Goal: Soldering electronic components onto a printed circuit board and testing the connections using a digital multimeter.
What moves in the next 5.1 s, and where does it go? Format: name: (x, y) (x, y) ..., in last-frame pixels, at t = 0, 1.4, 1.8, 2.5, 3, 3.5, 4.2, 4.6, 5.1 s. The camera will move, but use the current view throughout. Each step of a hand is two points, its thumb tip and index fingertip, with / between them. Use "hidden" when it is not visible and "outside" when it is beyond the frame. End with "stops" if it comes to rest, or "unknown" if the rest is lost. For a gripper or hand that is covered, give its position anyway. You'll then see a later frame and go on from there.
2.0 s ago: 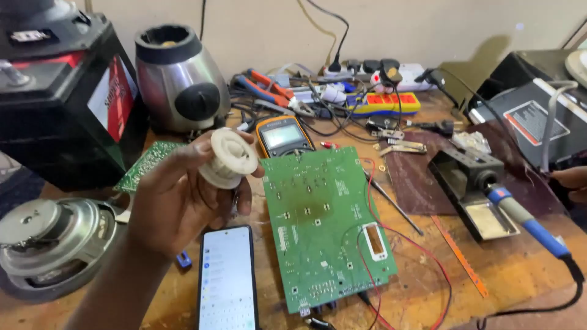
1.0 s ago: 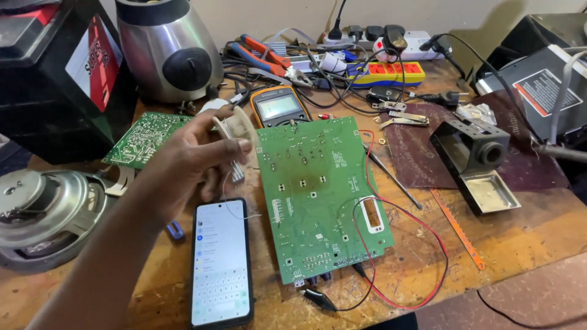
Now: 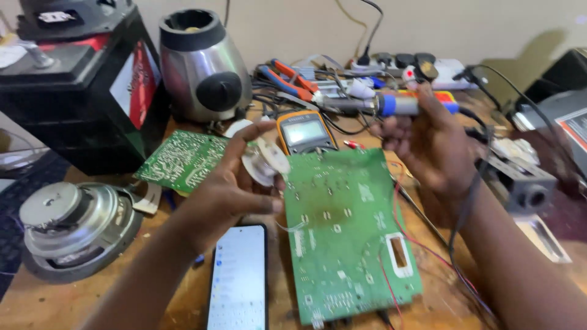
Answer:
white spool of solder wire: (265, 161) (289, 189) (300, 197) (276, 183) (303, 211) (310, 216) (257, 160) (259, 181) (263, 186)
blue and grey soldering iron: (404, 105) (369, 158) (378, 151) (378, 152) (396, 145) (370, 164) (380, 116) (353, 128) (342, 135)
left hand: (279, 212)/(272, 128) (314, 210)/(307, 170) (318, 221)/(316, 177) (287, 184)/(293, 152) (321, 228)/(317, 207) (326, 250)/(333, 191) (276, 189)/(269, 144) (273, 207)/(273, 168) (277, 210)/(277, 180)
right hand: (425, 88)/(383, 95) (350, 207)/(354, 176) (356, 197)/(364, 168) (359, 199)/(362, 173) (367, 196)/(381, 168) (343, 194)/(344, 182) (409, 129)/(383, 119) (400, 138)/(381, 149) (387, 145)/(368, 154)

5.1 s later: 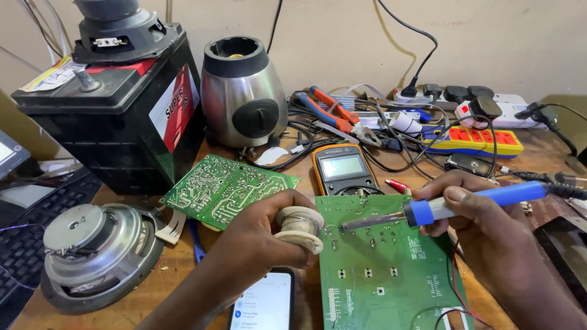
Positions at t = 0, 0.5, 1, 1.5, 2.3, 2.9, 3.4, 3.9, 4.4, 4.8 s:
left hand: (314, 261)/(315, 223) (314, 261)/(318, 228) (314, 261)/(319, 225) (317, 257)/(315, 224) (312, 253)/(312, 219) (314, 254)/(315, 219) (310, 260)/(314, 222) (310, 263)/(316, 230) (304, 267)/(318, 231) (300, 268)/(320, 236)
right hand: (451, 193)/(424, 201) (446, 188)/(416, 196) (447, 182)/(413, 196) (444, 200)/(419, 203) (446, 214)/(422, 217) (463, 211)/(435, 207) (451, 212)/(426, 213) (448, 210)/(423, 211) (448, 205)/(421, 208) (448, 202)/(422, 208)

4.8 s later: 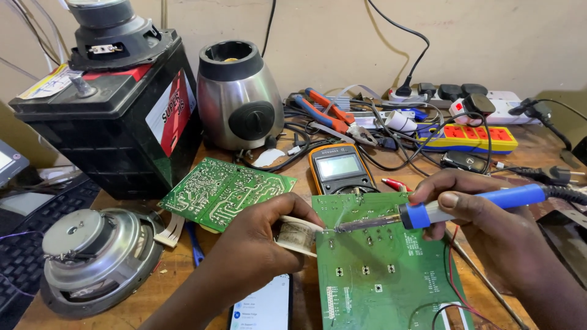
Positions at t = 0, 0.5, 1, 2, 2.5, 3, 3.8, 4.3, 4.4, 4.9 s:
white spool of solder wire: (297, 236) (298, 238) (297, 238) (297, 236) (293, 234) (291, 233) (291, 232) (292, 233) (291, 232) (289, 227)
blue and grey soldering iron: (438, 212) (439, 217) (441, 224) (445, 220) (444, 225) (437, 228) (436, 234) (437, 234) (437, 234) (433, 224)
left hand: (297, 268)/(317, 235) (297, 264)/(317, 238) (298, 265)/(316, 238) (298, 264)/(315, 236) (296, 260)/(312, 234) (303, 258)/(308, 233) (299, 260)/(308, 230) (298, 261)/(309, 231) (297, 261)/(309, 231) (299, 256)/(303, 223)
right hand: (442, 198)/(417, 205) (441, 204)/(416, 208) (445, 218)/(422, 226) (450, 213)/(425, 221) (452, 217)/(424, 224) (443, 221)/(415, 231) (443, 232)/(418, 238) (443, 232)/(419, 237) (444, 233)/(419, 238) (440, 220)/(413, 226)

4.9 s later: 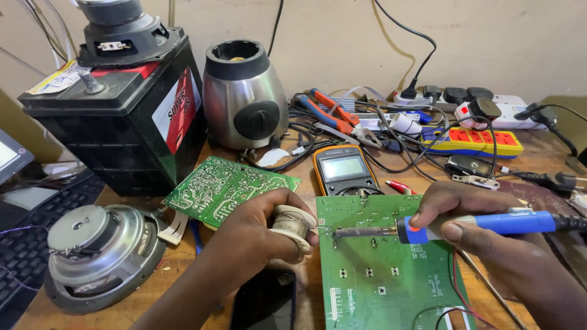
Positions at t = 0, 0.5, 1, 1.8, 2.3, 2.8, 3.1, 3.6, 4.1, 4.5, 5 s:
blue and grey soldering iron: (438, 228) (443, 241) (444, 243) (442, 236) (441, 237) (443, 235) (441, 237) (441, 239) (442, 237) (437, 239) (438, 240)
left hand: (302, 257)/(307, 224) (301, 257)/(306, 222) (300, 258)/(305, 222) (306, 249)/(300, 212) stops
right hand: (445, 224)/(418, 229) (441, 252)/(416, 255) (440, 253)/(420, 262) (439, 246)/(413, 246) (439, 246)/(412, 248) (444, 242)/(418, 243) (440, 246)/(414, 247) (439, 248)/(414, 249) (439, 247)/(412, 247) (434, 249)/(407, 252) (437, 249)/(409, 254)

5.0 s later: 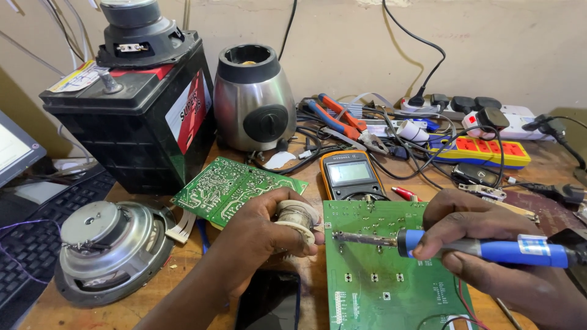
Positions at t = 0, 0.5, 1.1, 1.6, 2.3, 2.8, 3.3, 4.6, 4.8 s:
blue and grey soldering iron: (446, 246) (445, 245) (443, 246) (444, 244) (447, 245) (449, 244) (449, 245) (502, 192) (500, 200)
left hand: (312, 251)/(309, 216) (312, 252)/(310, 216) (312, 251)/(310, 215) (312, 250)/(311, 215) (310, 252)/(309, 216) (310, 251)/(308, 216) (313, 251)/(309, 216) (302, 246)/(306, 213) (296, 246)/(305, 213)
right hand: (445, 254)/(416, 258) (443, 253)/(416, 255) (443, 253)/(416, 256) (442, 253)/(415, 256) (446, 255)/(419, 256) (448, 254)/(420, 255) (448, 254)/(421, 254) (495, 171)/(479, 181) (490, 180)/(475, 193)

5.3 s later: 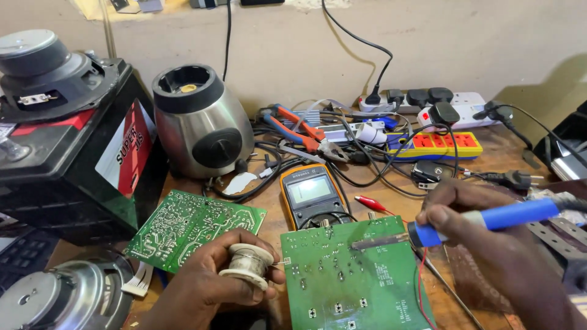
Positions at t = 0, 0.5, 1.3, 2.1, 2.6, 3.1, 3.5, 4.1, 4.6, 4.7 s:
white spool of solder wire: (247, 266) (248, 265) (248, 266) (246, 265) (246, 265) (248, 258) (253, 263) (249, 269) outside outside
blue and grey soldering iron: (453, 228) (455, 267) (464, 258) (462, 264) (519, 202) outside outside outside stops
left hand: (257, 297)/(269, 259) (260, 301)/(270, 261) (257, 303)/(269, 261) (257, 301)/(266, 260) (262, 300)/(267, 258) (258, 290)/(268, 249) (266, 295)/(269, 251) (260, 305)/(266, 253) outside/(286, 308) outside
right hand: (428, 210)/(426, 230) (434, 275)/(426, 274) (442, 262)/(435, 264) (436, 261)/(437, 269) (509, 187)/(480, 180) outside outside outside outside outside

